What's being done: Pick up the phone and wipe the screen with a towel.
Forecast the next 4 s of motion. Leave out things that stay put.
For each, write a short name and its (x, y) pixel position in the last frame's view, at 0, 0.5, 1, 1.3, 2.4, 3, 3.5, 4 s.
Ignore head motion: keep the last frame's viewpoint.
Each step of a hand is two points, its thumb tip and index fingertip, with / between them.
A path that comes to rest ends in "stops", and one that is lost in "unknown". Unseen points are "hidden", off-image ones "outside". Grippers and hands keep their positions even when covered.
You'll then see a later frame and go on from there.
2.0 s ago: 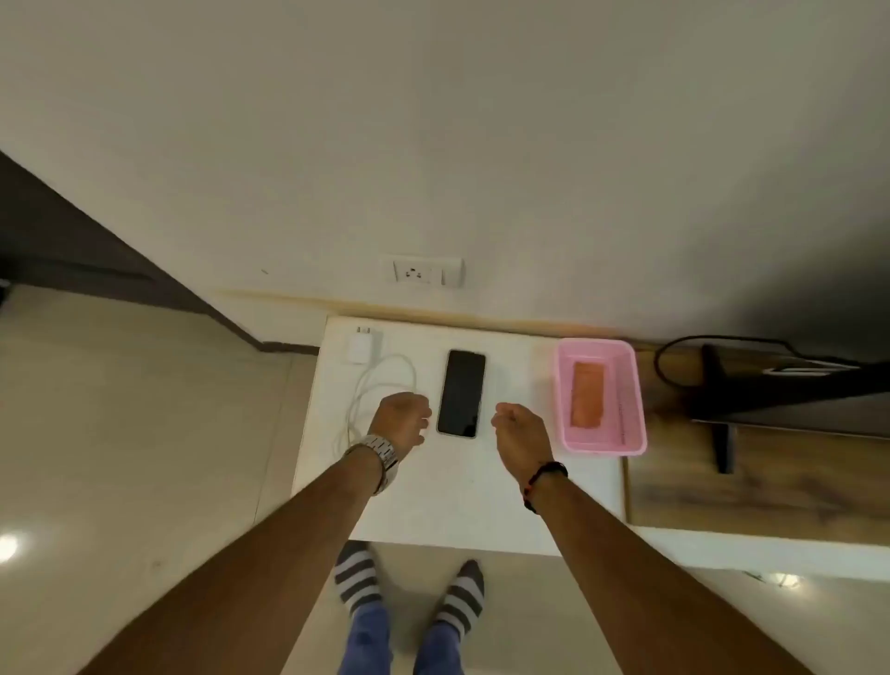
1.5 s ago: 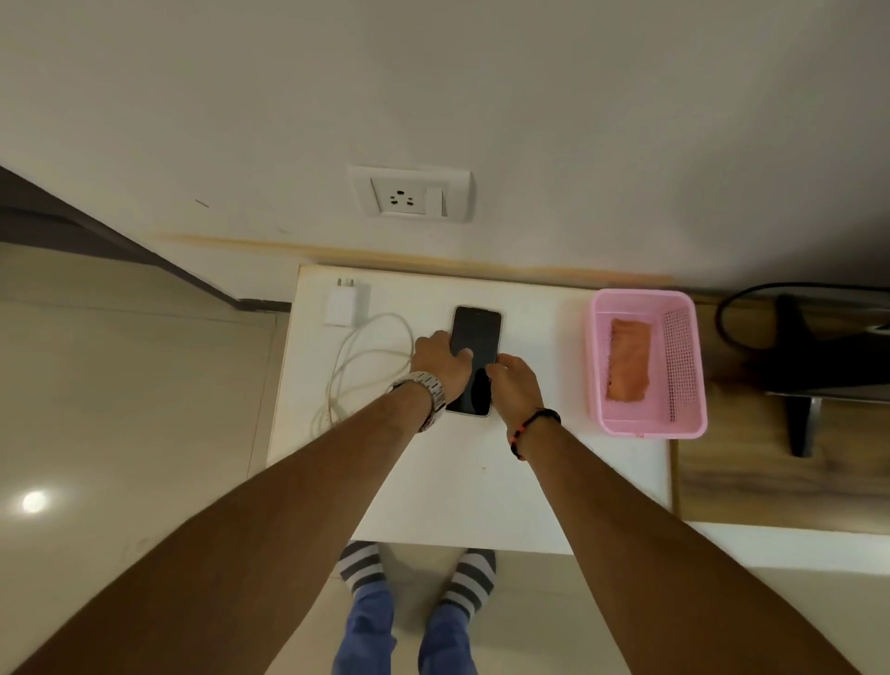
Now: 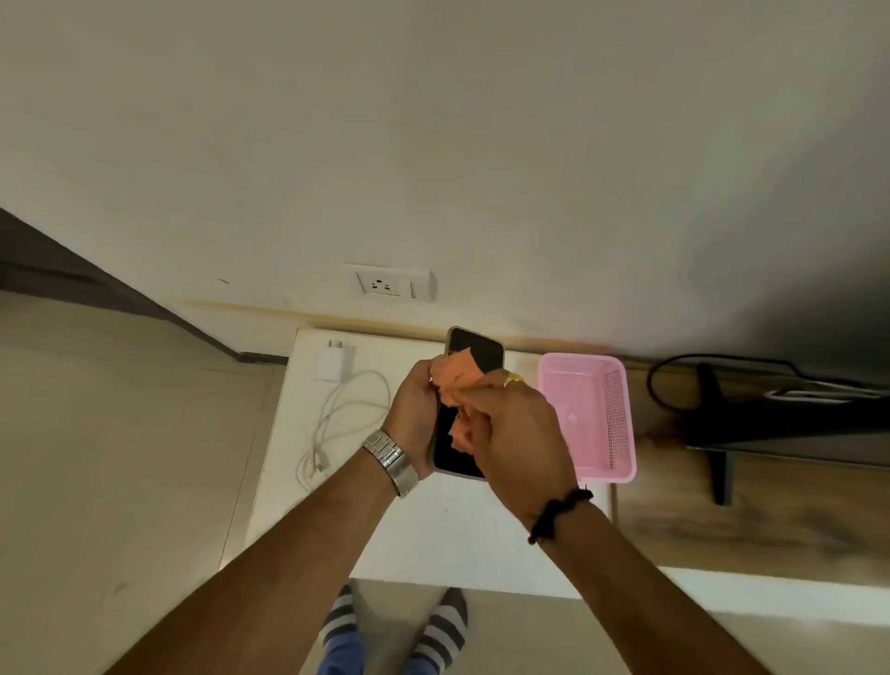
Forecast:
black smartphone: (467, 402) (460, 408) (466, 431) (478, 406) (443, 356) (447, 373) (436, 399) (449, 416)
small orange cloth: (458, 390) (427, 427) (464, 330) (436, 380) (391, 435) (351, 495) (409, 433) (466, 301)
left hand: (449, 365)/(480, 387) (437, 365)/(484, 377) (448, 356)/(486, 380) (447, 345)/(491, 366) (391, 311)/(471, 322) (402, 327)/(485, 335) (400, 331)/(470, 351) (415, 342)/(488, 366)
right hand: (467, 403)/(458, 409) (433, 453)/(419, 442) (498, 356)/(469, 352) (468, 412)/(442, 405) (424, 490)/(409, 456) (371, 534)/(337, 504) (468, 491)/(432, 485) (513, 333)/(468, 315)

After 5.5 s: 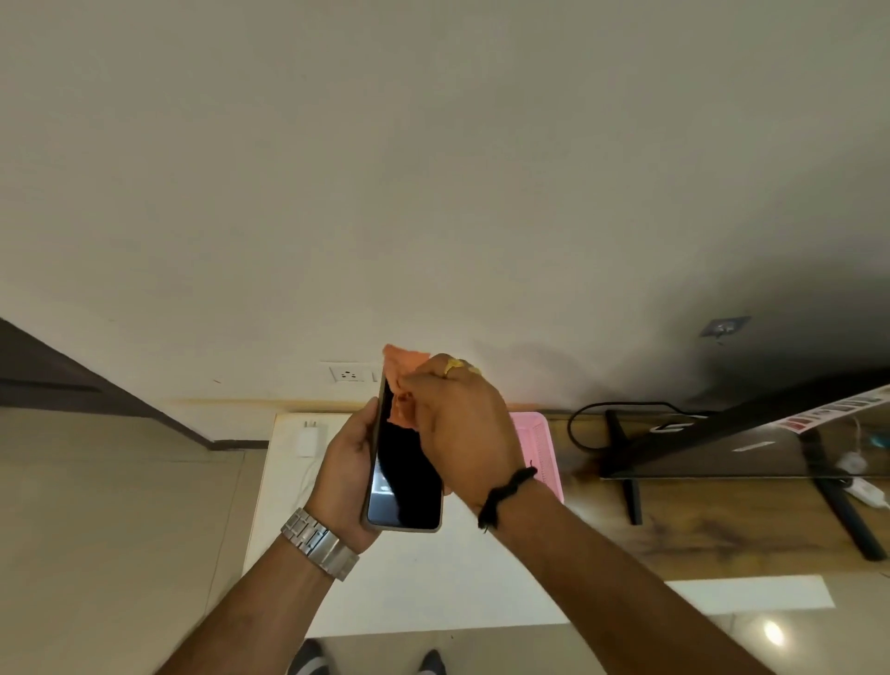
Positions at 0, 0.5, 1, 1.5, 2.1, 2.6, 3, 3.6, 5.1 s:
black smartphone: (406, 452) (391, 447) (397, 469) (385, 462) (392, 467) (384, 457) (385, 457) (385, 433) (377, 418)
small orange cloth: (403, 381) (417, 377) (393, 377) (386, 378) (378, 375) (392, 381) (408, 380) (401, 391) (365, 489)
left hand: (380, 401)/(420, 407) (358, 398)/(418, 416) (374, 410)/(425, 427) (365, 409)/(415, 424) (374, 409)/(421, 424) (359, 408)/(409, 422) (353, 409)/(415, 425) (346, 385)/(398, 393) (334, 379)/(401, 377)
right hand: (414, 399)/(397, 379) (444, 397)/(422, 388) (410, 399)/(395, 387) (408, 398)/(390, 382) (395, 394)/(380, 381) (412, 397)/(395, 385) (428, 396)/(410, 385) (420, 410)/(402, 401) (360, 539)/(371, 496)

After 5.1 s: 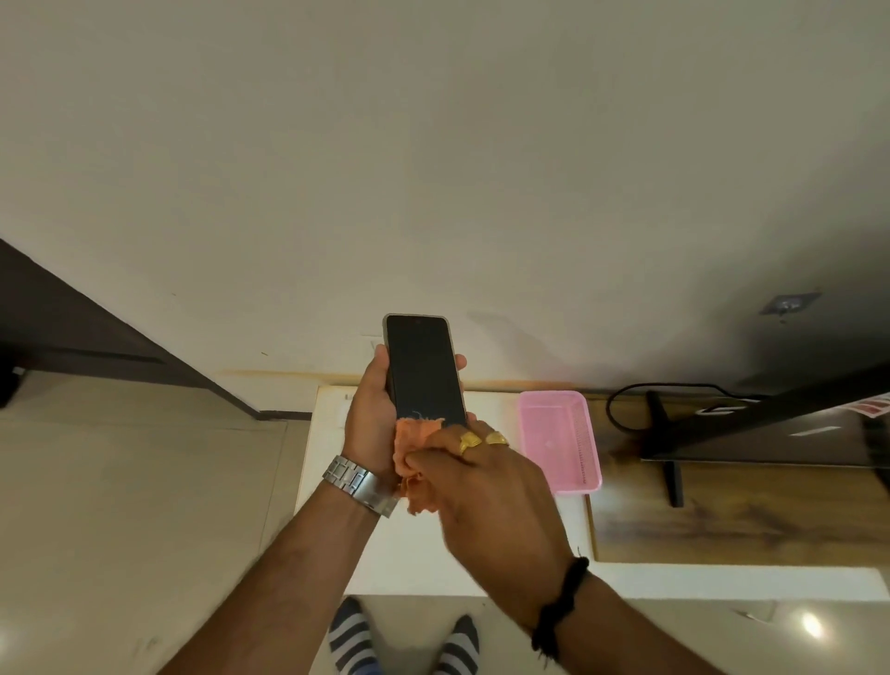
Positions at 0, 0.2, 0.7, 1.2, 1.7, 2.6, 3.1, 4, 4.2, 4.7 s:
black smartphone: (424, 390) (423, 390) (425, 393) (433, 391) (431, 451) (432, 447) (436, 441) (436, 415) (434, 419) (430, 424)
small orange cloth: (416, 457) (435, 458) (429, 461) (405, 433) (417, 387) (415, 381) (419, 365) (433, 437) (451, 384) (441, 430)
left hand: (383, 350)/(447, 350) (383, 350)/(448, 349) (386, 353)/(450, 355) (405, 367)/(459, 380) (423, 394)/(459, 408) (426, 390)/(458, 393) (427, 366)/(467, 375) (397, 372)/(460, 384) (402, 369)/(458, 377) (400, 373)/(457, 386)
right hand: (412, 504)/(423, 463) (454, 535)/(451, 480) (446, 446)/(431, 448) (405, 459)/(402, 425) (425, 393)/(416, 394) (443, 404)/(418, 407) (432, 378)/(420, 378) (450, 480)/(436, 448) (458, 404)/(457, 393) (450, 440)/(437, 443)

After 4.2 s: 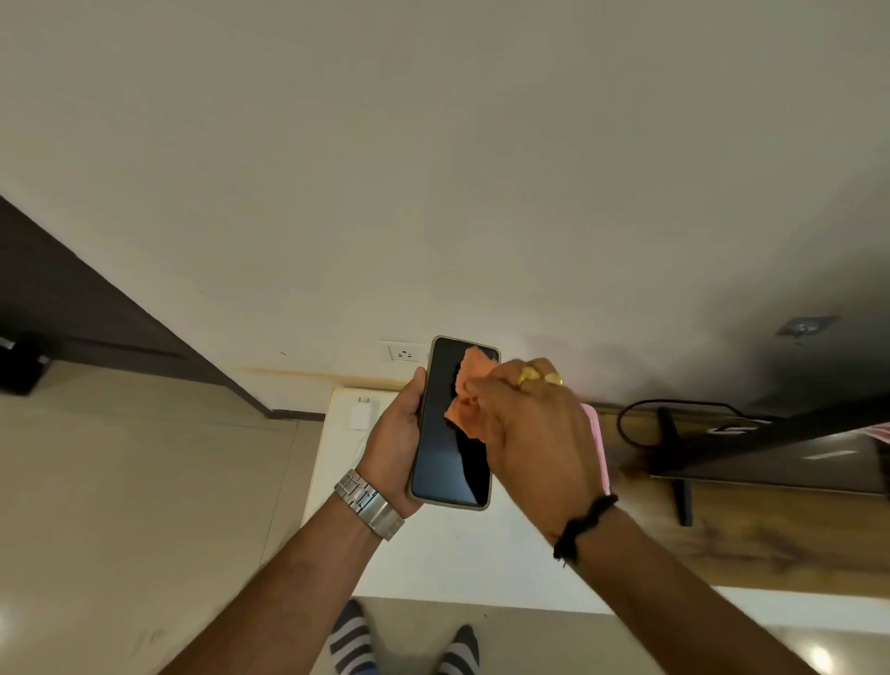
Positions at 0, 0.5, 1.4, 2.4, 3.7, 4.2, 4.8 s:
small orange cloth: (471, 391) (460, 435) (500, 399) (439, 370) (444, 401) (471, 359) (448, 360)
left hand: (423, 374)/(477, 385) (421, 378)/(476, 393) (459, 391)/(472, 402) (374, 363)/(464, 374) (378, 356)/(466, 368) (381, 356)/(470, 369) (377, 349)/(466, 359)
right hand: (477, 411)/(477, 400) (469, 446)/(456, 448) (530, 375)/(505, 377) (455, 415)/(438, 354) (472, 477)/(438, 394) (488, 398)/(460, 328) (469, 403)/(439, 330)

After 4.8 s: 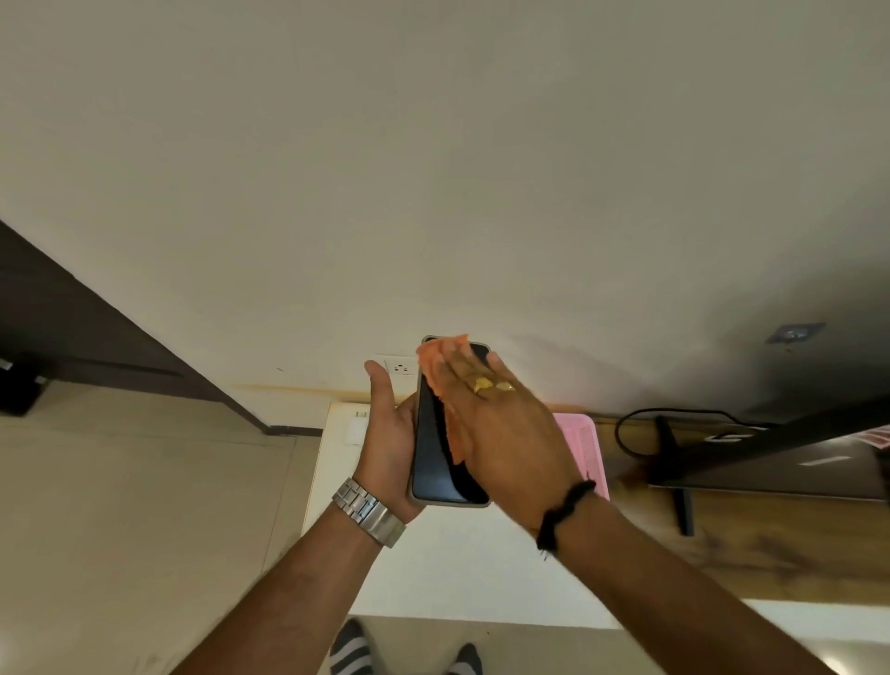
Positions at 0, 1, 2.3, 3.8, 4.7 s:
black smartphone: (444, 426) (450, 410) (446, 396) (446, 432) (452, 457)
small orange cloth: (441, 373) (417, 410) (431, 443) (453, 445) (429, 512)
left hand: (371, 363)/(460, 372) (372, 366)/(463, 381) (363, 355)/(460, 355) (417, 389)/(470, 407) (431, 422)/(471, 429)
right hand: (462, 415)/(431, 344) (441, 474)/(407, 399) (445, 511)/(432, 436) (482, 502)/(450, 451) (456, 542)/(427, 513)

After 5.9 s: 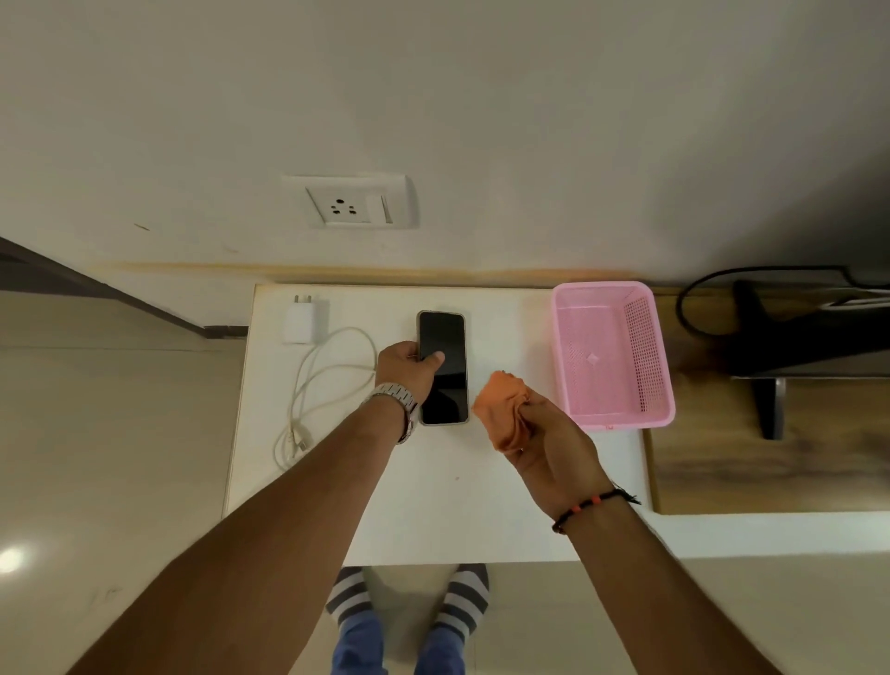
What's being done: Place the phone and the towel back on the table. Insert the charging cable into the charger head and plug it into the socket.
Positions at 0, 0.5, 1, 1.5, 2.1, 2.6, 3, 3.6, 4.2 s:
small orange cloth: (502, 409) (498, 395) (501, 372) (492, 397) (507, 379) (519, 378) (510, 372) (496, 363) (496, 363)
left hand: (441, 353)/(435, 357) (445, 353)/(420, 369) (504, 371)/(497, 382) (513, 381)/(506, 388) (508, 341)/(501, 343) (512, 346)/(519, 354) (526, 349)/(524, 339) (254, 313)/(262, 312) (290, 311)/(277, 323)
right hand: (518, 407)/(495, 402) (500, 406)/(486, 384) (500, 371)/(481, 392) (490, 412)/(490, 364) (514, 416)/(515, 411) (514, 389)/(509, 386) (516, 376)/(506, 368) (344, 323)/(335, 318) (302, 317)/(297, 314)

